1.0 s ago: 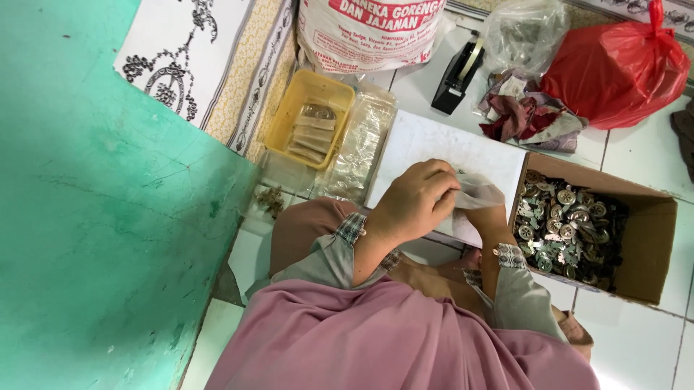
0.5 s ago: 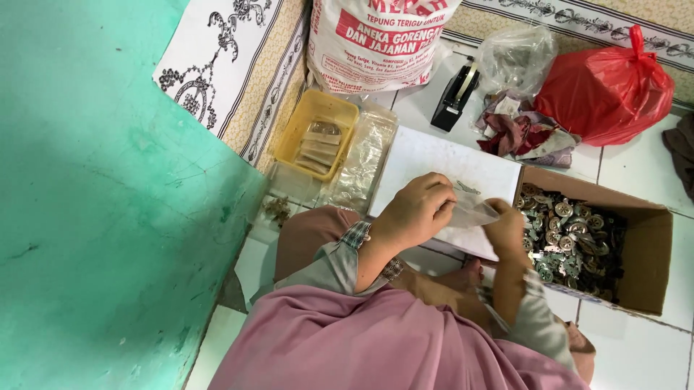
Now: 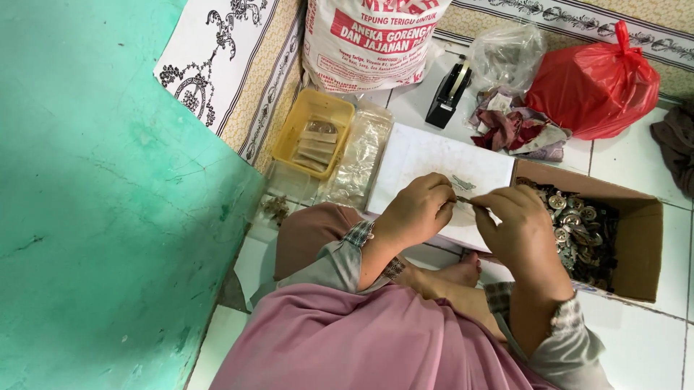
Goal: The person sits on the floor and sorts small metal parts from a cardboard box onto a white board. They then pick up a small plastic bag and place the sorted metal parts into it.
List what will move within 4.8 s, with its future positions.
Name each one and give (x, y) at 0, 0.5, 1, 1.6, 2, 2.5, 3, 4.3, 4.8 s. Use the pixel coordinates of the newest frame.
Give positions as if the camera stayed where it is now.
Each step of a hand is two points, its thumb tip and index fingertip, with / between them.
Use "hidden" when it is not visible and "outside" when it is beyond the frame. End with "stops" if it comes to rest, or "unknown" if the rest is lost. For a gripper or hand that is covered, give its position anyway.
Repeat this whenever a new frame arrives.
small clear plastic bag: (463, 214) (477, 212) (471, 198) (459, 197) (460, 205) (458, 197) (470, 185) (457, 190) (457, 203)
small metal part: hidden hidden hidden (482, 182) (467, 194) hidden hidden hidden hidden
left hand: (451, 201)/(453, 199) (455, 199)/(457, 201) (450, 189)/(451, 193) (439, 189)/(440, 193) (442, 198)/(446, 197) (439, 195)/(442, 194) (446, 177)/(450, 180) (439, 188)/(442, 190) (444, 198)/(446, 198)
right hand: (481, 204)/(477, 200) (476, 202)/(478, 198) (459, 210)/(464, 207) (484, 192)/(482, 191) (487, 199)/(483, 197) (477, 181)/(471, 178) (467, 197)/(465, 200) (471, 190)/(471, 187) (476, 192)/(472, 189)

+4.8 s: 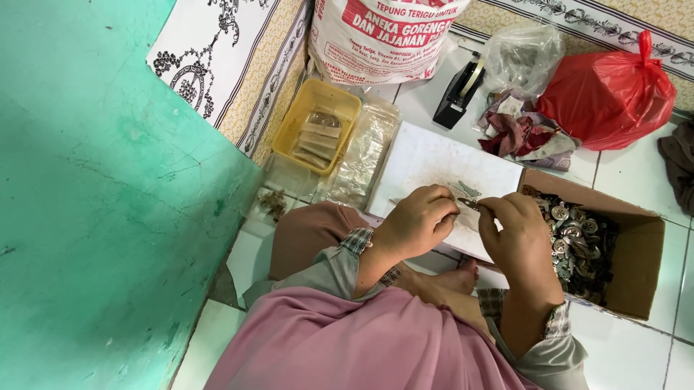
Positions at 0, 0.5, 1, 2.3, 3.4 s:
small metal part: (468, 203) (469, 218) (467, 218) hidden hidden
right hand: (486, 206)/(482, 204) (486, 220)/(484, 223) (474, 218)/(473, 221) (477, 220)/(479, 213) (471, 220)/(480, 190)

